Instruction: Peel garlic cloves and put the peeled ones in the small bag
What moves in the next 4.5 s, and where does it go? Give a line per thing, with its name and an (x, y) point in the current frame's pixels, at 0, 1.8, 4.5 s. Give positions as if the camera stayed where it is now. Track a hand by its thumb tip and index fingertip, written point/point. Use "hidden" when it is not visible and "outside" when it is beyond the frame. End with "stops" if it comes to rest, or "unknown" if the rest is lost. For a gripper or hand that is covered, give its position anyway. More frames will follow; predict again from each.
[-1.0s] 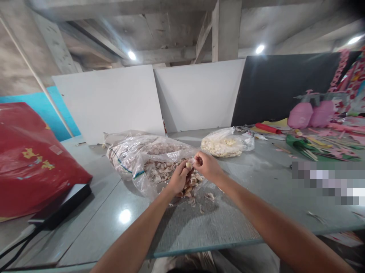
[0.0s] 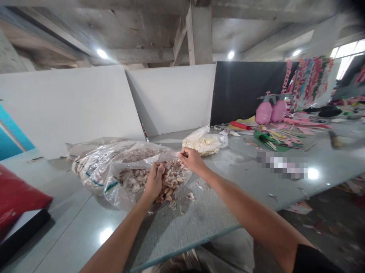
smartphone: (282, 165) (262, 165) (259, 164)
right hand: (177, 157)/(179, 162) (262, 156)/(266, 163) (261, 160)/(261, 164)

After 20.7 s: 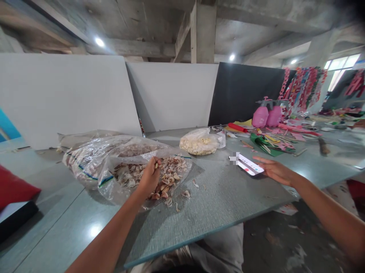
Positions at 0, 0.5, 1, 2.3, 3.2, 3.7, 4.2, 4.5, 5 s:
left hand: (158, 170)/(160, 166) (164, 166)/(166, 164) (165, 165)/(161, 164) (165, 164)/(163, 162) (165, 165)/(164, 162) (166, 165)/(165, 162) (165, 165)/(165, 161) (163, 162)/(163, 160) (166, 166)/(166, 163)
right hand: (257, 165)/(250, 157) (247, 170)/(250, 157) (167, 161)/(163, 159) (171, 162)/(168, 162) (172, 162)/(170, 163) (168, 163)/(165, 164) (171, 162)/(168, 163) (171, 161)/(169, 162) (168, 162)/(165, 162)

